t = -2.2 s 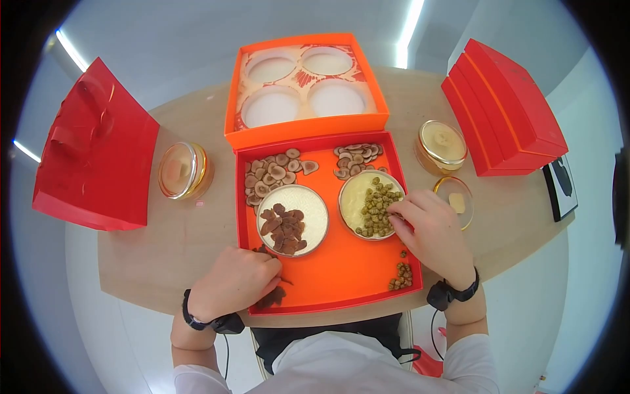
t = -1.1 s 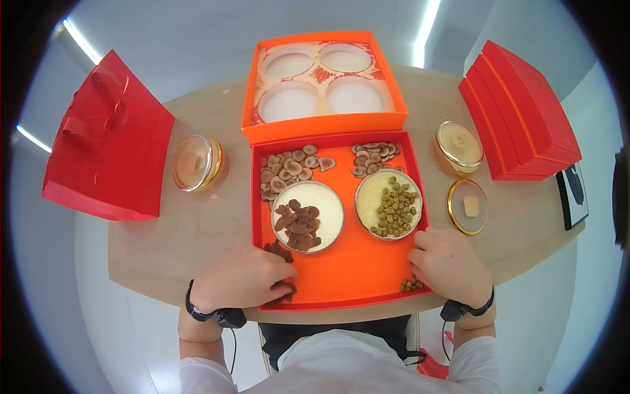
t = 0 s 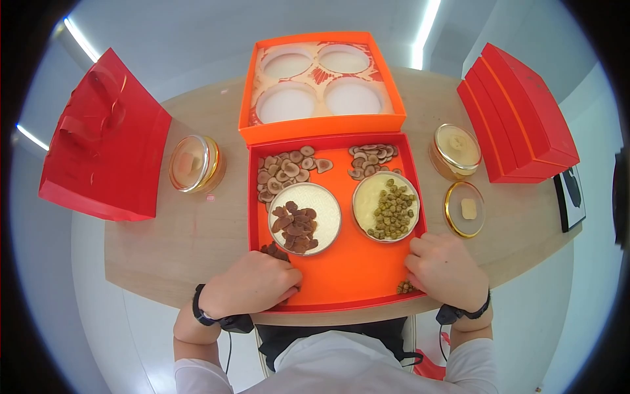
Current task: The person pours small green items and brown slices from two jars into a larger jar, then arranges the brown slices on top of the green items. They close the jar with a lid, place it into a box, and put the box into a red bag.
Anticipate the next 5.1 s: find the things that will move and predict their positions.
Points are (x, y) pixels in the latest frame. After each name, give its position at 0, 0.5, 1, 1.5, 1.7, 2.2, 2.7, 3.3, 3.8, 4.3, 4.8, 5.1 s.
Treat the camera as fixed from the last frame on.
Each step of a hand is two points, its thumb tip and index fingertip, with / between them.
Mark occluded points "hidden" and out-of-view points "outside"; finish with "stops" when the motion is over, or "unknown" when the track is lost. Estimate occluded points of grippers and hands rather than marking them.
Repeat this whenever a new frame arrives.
left hand: (292, 289)/(287, 287) (299, 282)/(294, 278) (291, 240)/(290, 234) (279, 297)/(281, 287) (280, 295)/(275, 289) (286, 291)/(279, 289) (295, 240)/(292, 235) (295, 231)/(293, 222) (287, 224)/(285, 219) (290, 298)/(292, 294) (286, 299)/(282, 295) (299, 267)/(298, 261)
right hand: (416, 273)/(419, 270) (414, 275)/(419, 270) (414, 273)/(417, 269) (407, 227)/(411, 218) (412, 263)/(414, 252) (406, 282)/(410, 279) (399, 257)/(397, 250) (398, 212)/(400, 202) (403, 212)/(404, 203) (406, 285)/(403, 279) (394, 253)/(397, 244) (399, 228)/(399, 217)

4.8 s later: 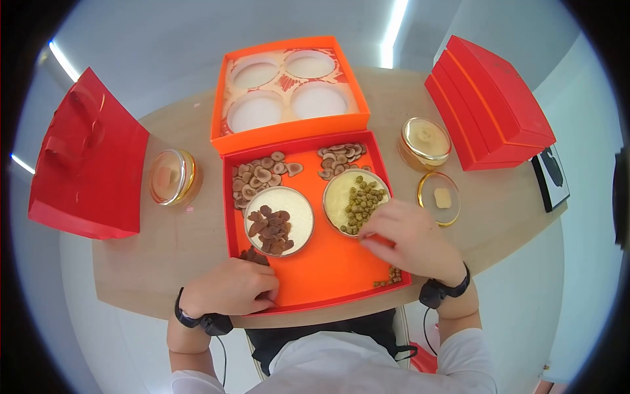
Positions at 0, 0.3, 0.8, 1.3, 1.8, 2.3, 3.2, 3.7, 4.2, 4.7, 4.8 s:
left hand: (268, 301)/(264, 297) (275, 267)/(273, 261) (268, 240)/(267, 230) (269, 290)/(271, 283) (267, 295)/(264, 290) (264, 238)/(260, 233) (259, 282)/(259, 269) (257, 272)/(252, 264) (265, 273)/(260, 270) (269, 276)/(265, 274) (274, 272)/(272, 269)
right hand: (367, 246)/(369, 238) (370, 222)/(370, 211) (375, 238)/(370, 231) (378, 284)/(377, 281) (372, 228)/(372, 219) (371, 250)/(367, 242) (386, 278)/(387, 273) (379, 274)/(384, 269) (372, 226)/(376, 221) (374, 214)/(374, 206) (373, 220)/(373, 212)

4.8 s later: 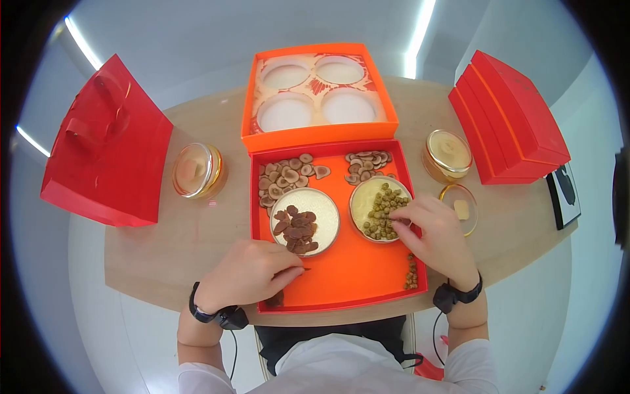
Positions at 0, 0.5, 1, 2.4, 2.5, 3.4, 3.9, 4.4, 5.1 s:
left hand: (298, 271)/(295, 268) (292, 238)/(290, 232) (293, 281)/(289, 274) (278, 278)/(277, 268) (278, 282)/(277, 273) (280, 280)/(274, 276) (294, 285)/(288, 281) (293, 250)/(291, 242) (279, 278)/(274, 271)
right hand: (397, 226)/(398, 218) (410, 278)/(411, 272) (411, 272)/(415, 267) (409, 268)/(413, 260) (410, 268)/(416, 261) (410, 255)/(416, 255) (397, 231)/(400, 223) (399, 256)/(403, 247) (401, 265)/(406, 259)

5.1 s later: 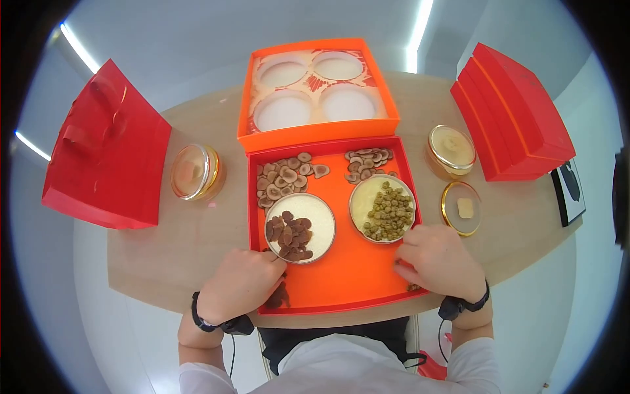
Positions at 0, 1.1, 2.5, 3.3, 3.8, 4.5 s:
left hand: (279, 279)/(274, 273) (289, 260)/(290, 251) (290, 287)/(284, 285) (268, 250)/(263, 243) (266, 270)/(266, 261) (271, 265)/(269, 256)
right hand: (402, 266)/(407, 261) (411, 260)/(414, 253) (400, 226)/(403, 218) (415, 255)/(419, 253) (403, 260)/(409, 255) (398, 245)/(402, 237)

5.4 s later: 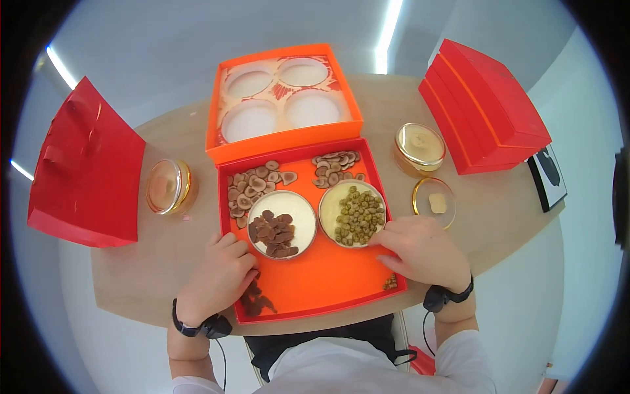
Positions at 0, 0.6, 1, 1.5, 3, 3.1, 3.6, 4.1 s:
left hand: (254, 273)/(253, 270) (263, 261)/(264, 254) (263, 249)/(263, 242) (257, 283)/(256, 276) (261, 250)/(255, 246) (262, 251)/(256, 247) (262, 258)/(253, 254) (263, 258)/(247, 258)
right hand: (384, 257)/(379, 244) (373, 260)/(377, 251) (387, 277)/(387, 272) (383, 280)/(386, 276) (383, 280)/(386, 273) (383, 279)/(388, 272) (383, 273)/(387, 269) (387, 274)/(389, 270)

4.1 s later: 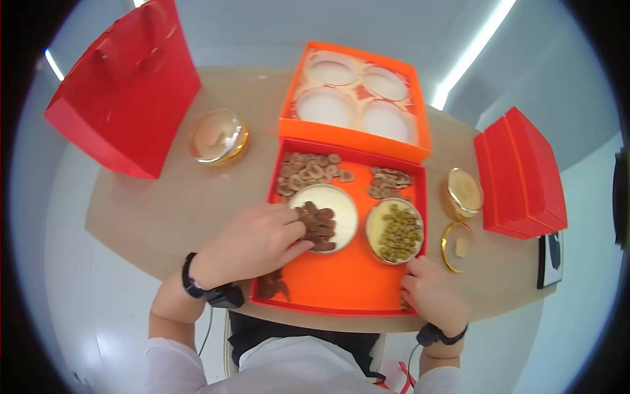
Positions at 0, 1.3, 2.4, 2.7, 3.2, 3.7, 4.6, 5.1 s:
left hand: (307, 245)/(291, 240) (288, 289)/(290, 282) (290, 288)/(288, 280) (289, 286)/(291, 279) (288, 285)/(288, 280) (289, 284)/(290, 277) (307, 245)/(310, 234) (269, 259)/(269, 250)
right hand: (406, 295)/(409, 292) (412, 300)/(416, 301) (408, 258)/(412, 251) (404, 255)/(410, 243) (408, 251)/(413, 244) (407, 251)/(413, 246) (412, 290)/(417, 283) (413, 292)/(416, 290)

